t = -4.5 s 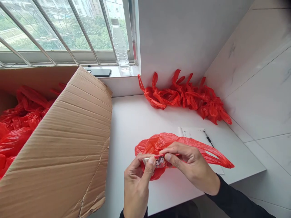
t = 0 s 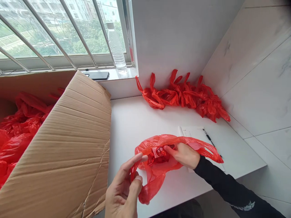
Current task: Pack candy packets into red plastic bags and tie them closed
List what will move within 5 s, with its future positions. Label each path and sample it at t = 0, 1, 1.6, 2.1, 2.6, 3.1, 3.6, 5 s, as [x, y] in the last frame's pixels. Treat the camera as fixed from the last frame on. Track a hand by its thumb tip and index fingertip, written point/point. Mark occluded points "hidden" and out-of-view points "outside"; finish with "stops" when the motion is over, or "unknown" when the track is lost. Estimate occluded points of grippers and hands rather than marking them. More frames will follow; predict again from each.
red plastic bag: [160, 159] [161, 150] [161, 148] stops
red and white candy packet: [162, 151] [162, 157] stops
left hand: [142, 171]/[140, 156] [155, 163]/[157, 172] [159, 161]/[160, 162] [160, 161]/[162, 160] [160, 161]/[160, 160] [161, 164]/[161, 164] [161, 162]/[162, 161] [157, 160]/[162, 163]
right hand: [165, 145]/[164, 149] [172, 147]/[166, 146] [166, 160]/[161, 153] [163, 165]/[160, 156] [162, 165]/[159, 158] [163, 166]/[160, 156] [163, 164]/[159, 155] [163, 158]/[163, 158]

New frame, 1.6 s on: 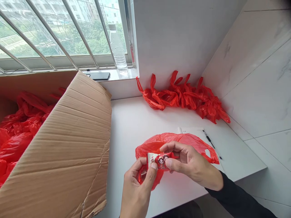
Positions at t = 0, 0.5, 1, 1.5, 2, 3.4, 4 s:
right hand: [166, 161]/[161, 153] [163, 165]/[160, 157] [162, 165]/[159, 158] [163, 166]/[160, 157] [163, 165]/[159, 156] [163, 159]/[163, 159] [164, 158]/[159, 157]

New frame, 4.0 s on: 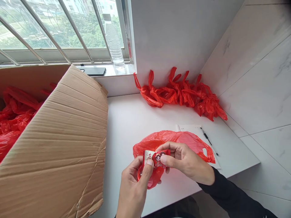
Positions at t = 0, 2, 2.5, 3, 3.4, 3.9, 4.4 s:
red plastic bag: [160, 144] [152, 161] [151, 161] [152, 156] [158, 151] [158, 151] [153, 158]
red and white candy packet: hidden hidden [156, 148] [157, 159] [158, 158] [159, 159] [162, 154]
left hand: [154, 158]/[157, 158] [135, 167]/[127, 148] [129, 166]/[122, 150] [137, 164]/[135, 153] [154, 164]/[158, 170] [154, 165]/[153, 182] [135, 169]/[127, 149]
right hand: [161, 156]/[157, 155] [151, 137]/[150, 144] [159, 145]/[167, 156] [164, 153]/[164, 164] [166, 150]/[165, 164] [166, 151]/[169, 166] [167, 152]/[171, 158]

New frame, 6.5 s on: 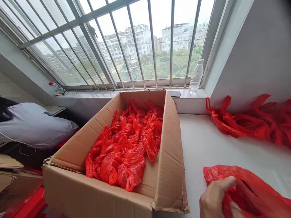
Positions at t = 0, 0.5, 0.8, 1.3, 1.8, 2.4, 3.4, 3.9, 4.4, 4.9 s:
red plastic bag: hidden hidden [266, 195] [276, 188] [279, 187] [275, 187] [283, 195] [282, 188] outside outside
red and white candy packet: hidden hidden hidden hidden hidden [276, 181] [281, 186] [265, 180] hidden hidden

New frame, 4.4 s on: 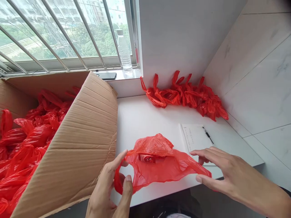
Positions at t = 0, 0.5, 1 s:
red plastic bag: [157, 159] [160, 169] [152, 165]
right hand: [200, 173]/[193, 157] [193, 166]/[186, 156] [176, 164]/[167, 154]

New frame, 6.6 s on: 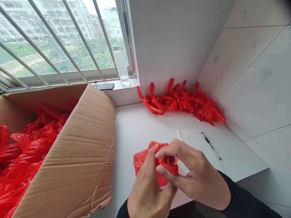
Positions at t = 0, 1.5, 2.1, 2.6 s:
red plastic bag: [149, 160] [161, 184] [155, 191] [142, 180]
right hand: [162, 170]/[157, 160] [171, 193]/[174, 201] [163, 206]/[158, 198] unknown

